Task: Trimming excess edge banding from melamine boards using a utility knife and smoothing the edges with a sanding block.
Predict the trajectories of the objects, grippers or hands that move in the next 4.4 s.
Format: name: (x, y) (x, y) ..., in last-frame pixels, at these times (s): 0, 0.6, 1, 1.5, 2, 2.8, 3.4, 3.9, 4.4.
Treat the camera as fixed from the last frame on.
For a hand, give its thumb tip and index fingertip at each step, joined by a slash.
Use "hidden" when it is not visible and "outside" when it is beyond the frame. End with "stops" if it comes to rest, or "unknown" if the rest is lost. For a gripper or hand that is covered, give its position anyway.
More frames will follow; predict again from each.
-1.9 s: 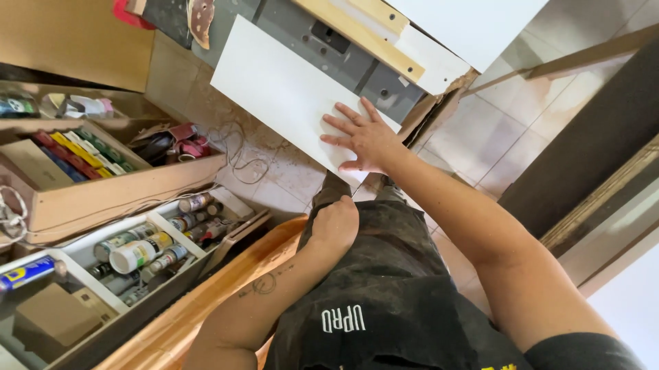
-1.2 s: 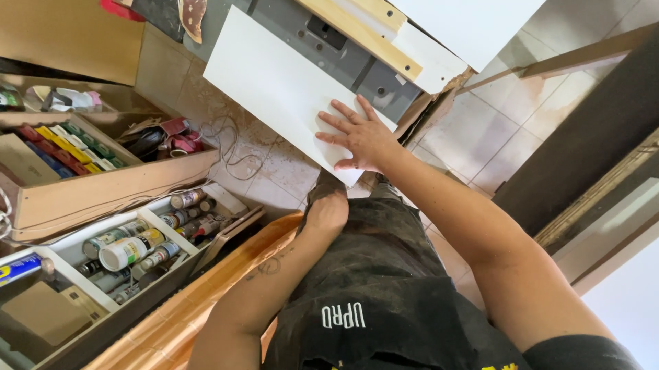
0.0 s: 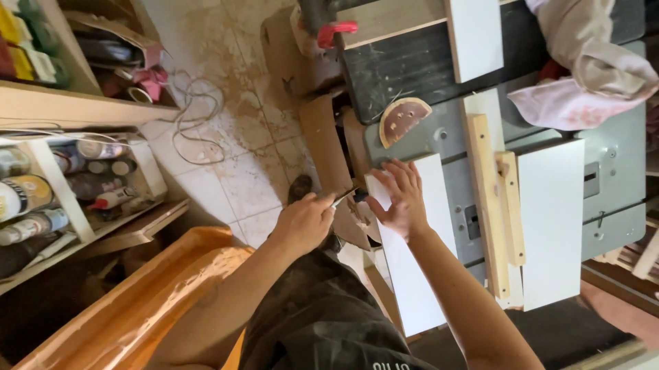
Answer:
white melamine board: (414, 245) (412, 225) (412, 225) (411, 227) (415, 239) (415, 237) (415, 244) (417, 245) (418, 250)
metal utility knife: (344, 195) (351, 173) (351, 173) (349, 171) (404, 82) (412, 71) stops
half-round sanding block: (404, 119) (404, 119) (404, 119) (404, 119) (404, 119) (420, 109) (377, 264) (377, 245) (370, 206)
left hand: (333, 210)/(336, 198) (346, 190)/(354, 186) (346, 188)/(353, 183) (338, 180)/(346, 181) (391, 102)/(393, 78) (421, 114)/(410, 102) (391, 259)/(380, 252) (393, 236)/(376, 233) (390, 200)/(370, 202)
right hand: (366, 199)/(373, 171) (363, 195)/(368, 167) (363, 194)/(367, 168) (364, 195)/(369, 170) (367, 214)/(369, 181) (380, 244)/(387, 207) (400, 218)/(411, 188) stops

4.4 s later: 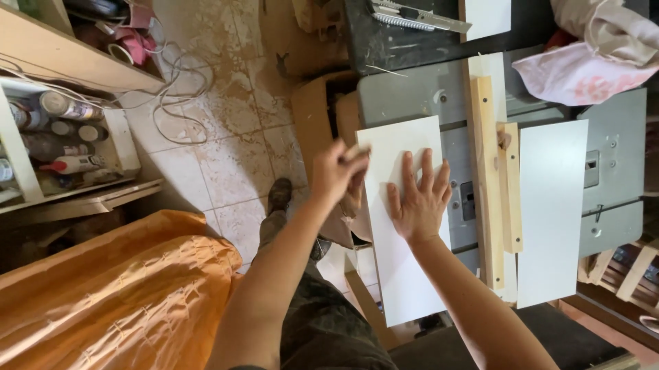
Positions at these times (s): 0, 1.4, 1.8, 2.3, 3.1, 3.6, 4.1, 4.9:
half-round sanding block: (357, 166) (360, 251) (371, 303) (371, 302) (367, 257) (362, 205) (354, 169) (351, 143)
left hand: (380, 161)/(357, 164) (366, 237)/(365, 238) (383, 287)/(381, 291) (384, 289)/(373, 306) (379, 244)/(361, 252) (378, 190)/(363, 197) (368, 150)/(351, 161) (362, 124)/(351, 134)

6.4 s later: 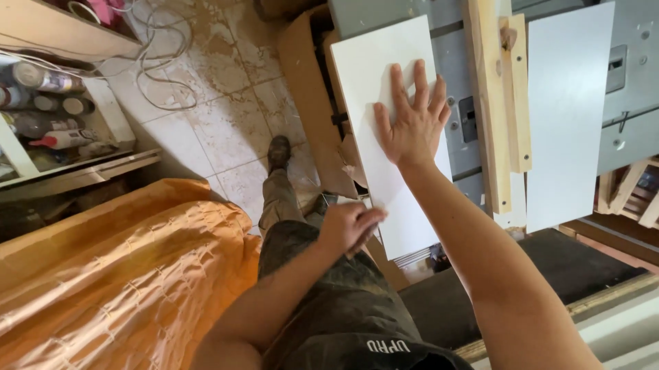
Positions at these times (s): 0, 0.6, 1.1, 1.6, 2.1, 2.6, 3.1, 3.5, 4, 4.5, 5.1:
white melamine board: (394, 137) (390, 136) (391, 137) (397, 138) (398, 140) (406, 146) outside (409, 144) (396, 135) (391, 131) (391, 131)
half-round sanding block: (364, 232) (366, 242) (368, 276) (353, 169) (313, 111) (369, 166) (454, 250) (377, 203) (365, 191) (351, 177) (340, 107)
left hand: (381, 214)/(370, 225) (382, 223)/(362, 235) (385, 265)/(372, 268) (370, 151)/(351, 167) (340, 89)/(321, 59) (356, 154)/(381, 143) (492, 205)/(478, 203) (383, 164)/(377, 180) (373, 154)/(362, 170) (358, 165)/(350, 172) (351, 86)/(345, 97)
right hand: (378, 104)/(396, 66) (376, 103)/(395, 67) (376, 104)/(395, 67) (382, 105)/(394, 69) (371, 177)/(382, 132) (402, 267)/(396, 241) unknown

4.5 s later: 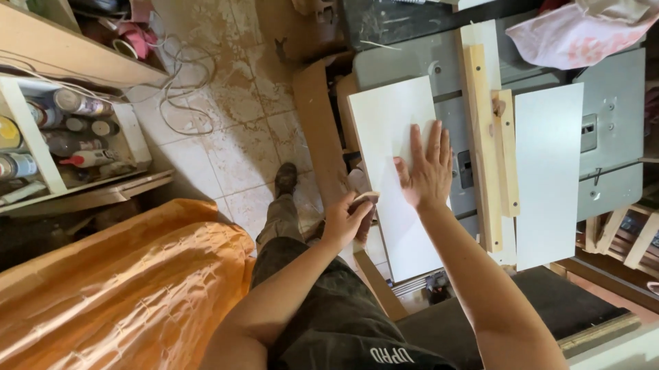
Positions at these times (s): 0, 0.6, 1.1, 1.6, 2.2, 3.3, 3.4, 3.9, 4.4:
half-round sanding block: (364, 214) (359, 155) (364, 179) (361, 165) (335, 89) (372, 226) (372, 197) (380, 275) (376, 310)
left hand: (371, 203)/(363, 209) (370, 139)/(364, 147) (371, 155)/(369, 163) (368, 142)/(366, 153) (333, 66)/(332, 76) (390, 210)/(379, 224) (379, 176)/(375, 195) (396, 250)/(383, 277) (388, 297)/(366, 306)

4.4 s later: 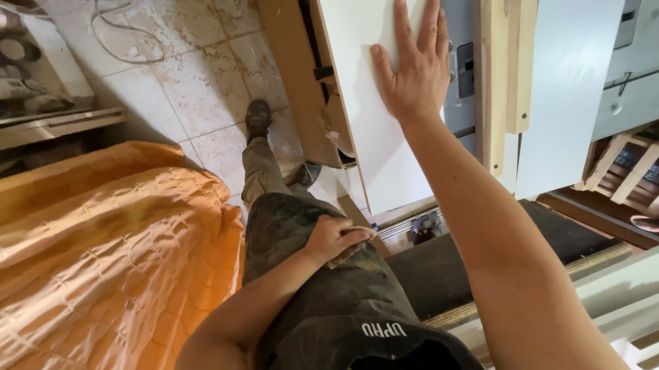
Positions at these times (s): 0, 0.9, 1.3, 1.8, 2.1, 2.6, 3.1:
half-round sanding block: (352, 247) (357, 221) (358, 218) (349, 184) (354, 205) (338, 148) (326, 73)
left hand: (366, 231)/(341, 243) (373, 203)/(372, 210) (376, 205)/(349, 216) (364, 170)/(351, 187) (371, 193)/(347, 208) (363, 123)/(346, 143) (345, 37)/(329, 69)

